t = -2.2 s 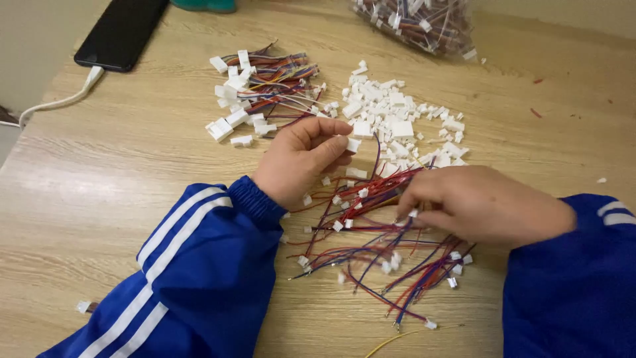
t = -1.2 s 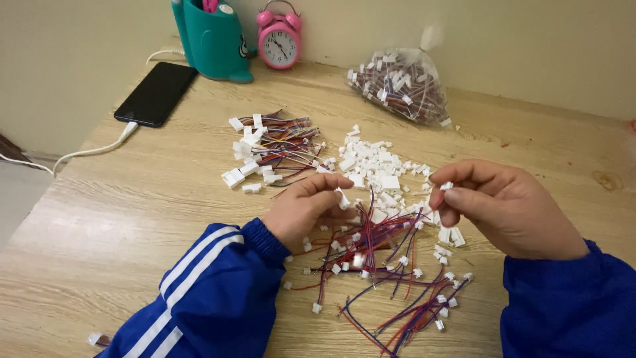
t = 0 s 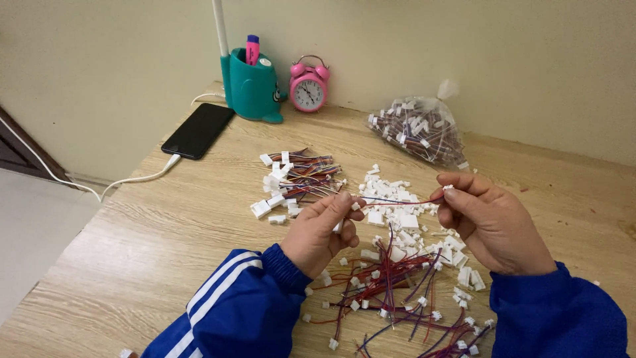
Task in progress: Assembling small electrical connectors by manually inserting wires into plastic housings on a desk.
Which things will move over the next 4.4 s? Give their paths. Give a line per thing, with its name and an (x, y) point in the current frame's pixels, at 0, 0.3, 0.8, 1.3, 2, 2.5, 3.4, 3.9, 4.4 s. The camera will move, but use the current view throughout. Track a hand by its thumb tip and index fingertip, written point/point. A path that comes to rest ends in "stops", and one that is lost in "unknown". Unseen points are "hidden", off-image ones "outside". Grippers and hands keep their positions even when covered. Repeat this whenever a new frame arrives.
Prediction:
red and blue wire pair with white plug: (399, 202) (413, 201) (430, 290) (417, 319) (423, 318) (422, 327) hidden hidden hidden
red and blue wire pair with white plug: outside outside outside outside outside outside outside outside (413, 278)
left hand: (347, 195)/(361, 204) (362, 216)/(366, 214) (359, 213)/(365, 208) (357, 211)/(361, 209) (367, 236)/(368, 236) (364, 227)/(365, 229) (354, 208)/(356, 214) (357, 210)/(359, 214) (357, 206)/(349, 223)
right hand: (448, 195)/(440, 181) (458, 194)/(451, 184) (455, 284)/(442, 275) (452, 316)/(437, 307) (457, 312)/(444, 303) (458, 326)/(439, 319) (401, 322)/(409, 319) outside (421, 279)/(426, 290)

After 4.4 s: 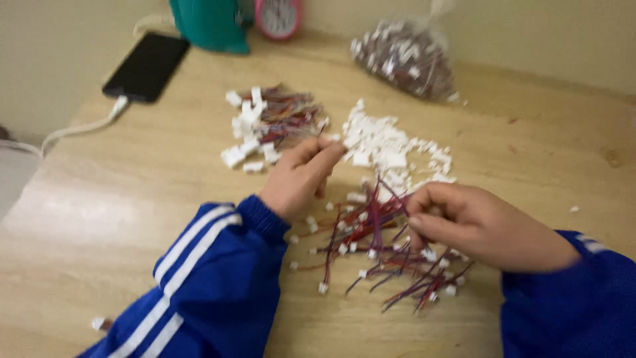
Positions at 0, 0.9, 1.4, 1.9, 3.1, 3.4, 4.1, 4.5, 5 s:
red and blue wire pair with white plug: (405, 221) (364, 140) (364, 138) (361, 140) (380, 152) (387, 147) (368, 153) stops
left hand: (341, 147)/(333, 167) (336, 136)/(337, 139) (329, 139)/(330, 146) (329, 138)/(326, 149) (348, 163)/(343, 171) (344, 162)/(340, 170) (342, 151)/(340, 157) (347, 150)/(352, 145) (339, 142)/(350, 148)
right hand: (411, 220)/(415, 231) (388, 143)/(381, 138) (407, 120)/(391, 122) (407, 121)/(391, 126) (416, 149)/(408, 126) (431, 138)/(424, 118) (378, 171)/(377, 143) (382, 153)/(375, 162) (387, 151)/(377, 157)

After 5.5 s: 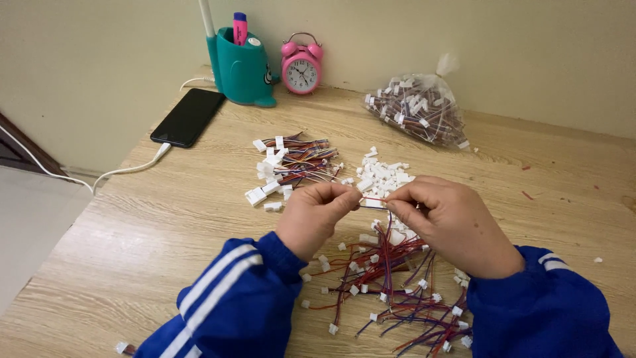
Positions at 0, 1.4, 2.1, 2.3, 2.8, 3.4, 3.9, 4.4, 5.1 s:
red and blue wire pair with white plug: (375, 203) (380, 200) (378, 195) (379, 188) (372, 192) (359, 193) stops
left hand: (360, 195)/(358, 196) (361, 197)/(359, 184) (343, 186)/(343, 184) (341, 184)/(341, 183) (347, 187)/(347, 183) (343, 180)/(346, 171) (353, 204)/(358, 190) (350, 196)/(351, 190) (351, 194)/(351, 190)
right hand: (392, 200)/(386, 203) (401, 196)/(393, 203) (415, 207)/(402, 198) (423, 191)/(412, 180) (395, 191)/(389, 176) (367, 187)/(363, 196) (369, 189)/(366, 196) (366, 192)/(362, 199) (373, 192)/(369, 202)

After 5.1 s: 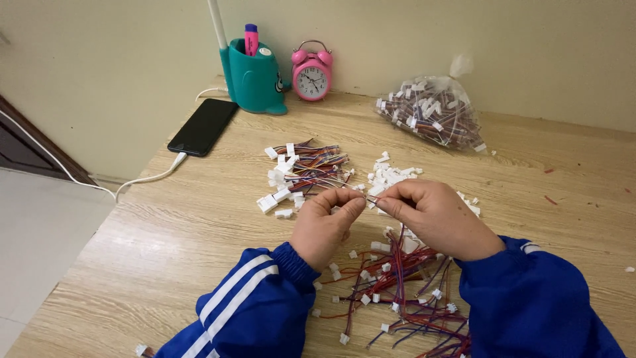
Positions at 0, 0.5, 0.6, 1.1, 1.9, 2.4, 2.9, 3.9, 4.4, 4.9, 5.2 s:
white plastic connector housing: hidden hidden hidden hidden (346, 215) (359, 208) (371, 200) (357, 192) (363, 200) stops
red and blue wire pair with white plug: (373, 199) (366, 197) (367, 197) (371, 204) (368, 197) (344, 211) (377, 183) (366, 201) (370, 206) stops
left hand: (361, 201)/(361, 197) (354, 195)/(354, 196) (357, 195)/(357, 194) (364, 194)/(363, 198) (316, 172)/(350, 173) (300, 180)/(346, 162) (354, 191)/(365, 179) (348, 188)/(351, 183) (359, 194)/(358, 186) stops
right hand: (383, 199)/(379, 210) (378, 200)/(375, 211) (381, 197)/(376, 209) (380, 201)/(377, 211) (382, 195)/(375, 205) (355, 212)/(349, 215) (380, 191)/(375, 196) (374, 206)/(374, 215) (378, 213)/(379, 222) (377, 202)/(373, 208) (378, 201)/(374, 204)

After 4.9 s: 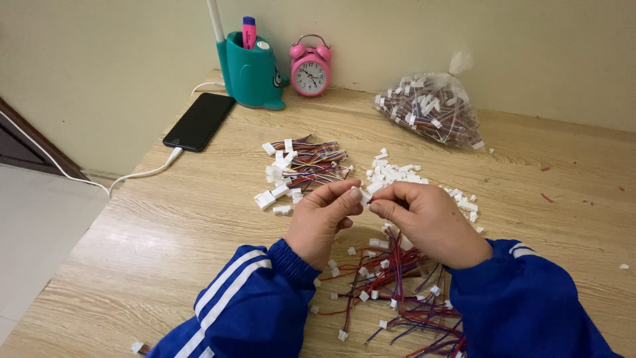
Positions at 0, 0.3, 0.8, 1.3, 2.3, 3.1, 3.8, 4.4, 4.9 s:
white plastic connector housing: (363, 196) (360, 192) (360, 196) (357, 192) (354, 188) hidden hidden (275, 175) (275, 175)
red and blue wire pair with white plug: (370, 203) (370, 202) hidden hidden (371, 196) hidden hidden (311, 179) (311, 179)
left hand: (359, 192)/(356, 183) (360, 194)/(353, 180) (374, 200)/(362, 184) (371, 196)/(360, 179) (343, 183)/(345, 182) (274, 144)/(271, 143) (289, 161)/(288, 149) (357, 214)/(371, 205) (355, 210)/(366, 200)
right hand: (376, 198)/(372, 204) (378, 197)/(374, 200) (377, 197)/(370, 202) (373, 197)/(369, 202) (371, 205)/(378, 182) (394, 181)/(395, 172) (425, 203)/(415, 197) (396, 226)/(394, 230) (375, 247)/(368, 237)

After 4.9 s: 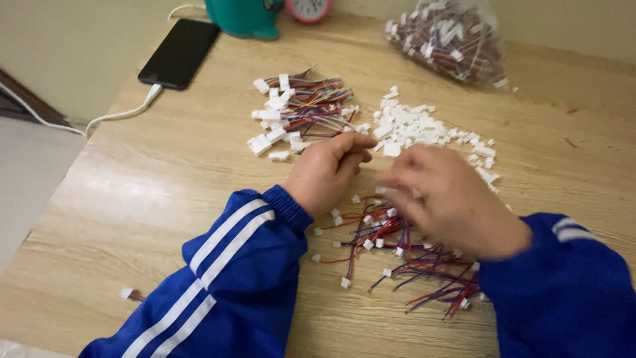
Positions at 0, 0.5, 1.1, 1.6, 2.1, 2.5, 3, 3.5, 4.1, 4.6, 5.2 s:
red and blue wire pair with white plug: (354, 248) (387, 205) (432, 147) (445, 143) (442, 229) hidden hidden hidden hidden hidden hidden
thin red wire with small white plug: hidden hidden hidden hidden hidden hidden (389, 168) (407, 119) (413, 153) (408, 165) (405, 152)
left hand: (361, 156)/(374, 144) (365, 159)/(377, 144) (380, 141)/(407, 155) (380, 145)/(402, 162) (375, 167)/(381, 160) (366, 179)/(370, 163) (367, 170)/(368, 164) (355, 140)/(358, 137) (388, 168)/(400, 163) (393, 175)/(406, 167) (389, 164)/(387, 159)
right hand: (384, 195)/(377, 185) (336, 283)/(352, 279) (477, 121)/(478, 124) (495, 108)/(497, 114) (454, 205)/(443, 211) (449, 189)/(447, 189) (424, 185)/(412, 179) (449, 203)/(431, 207) (448, 144)/(428, 138) (448, 154)/(424, 156) (417, 156)/(417, 153)

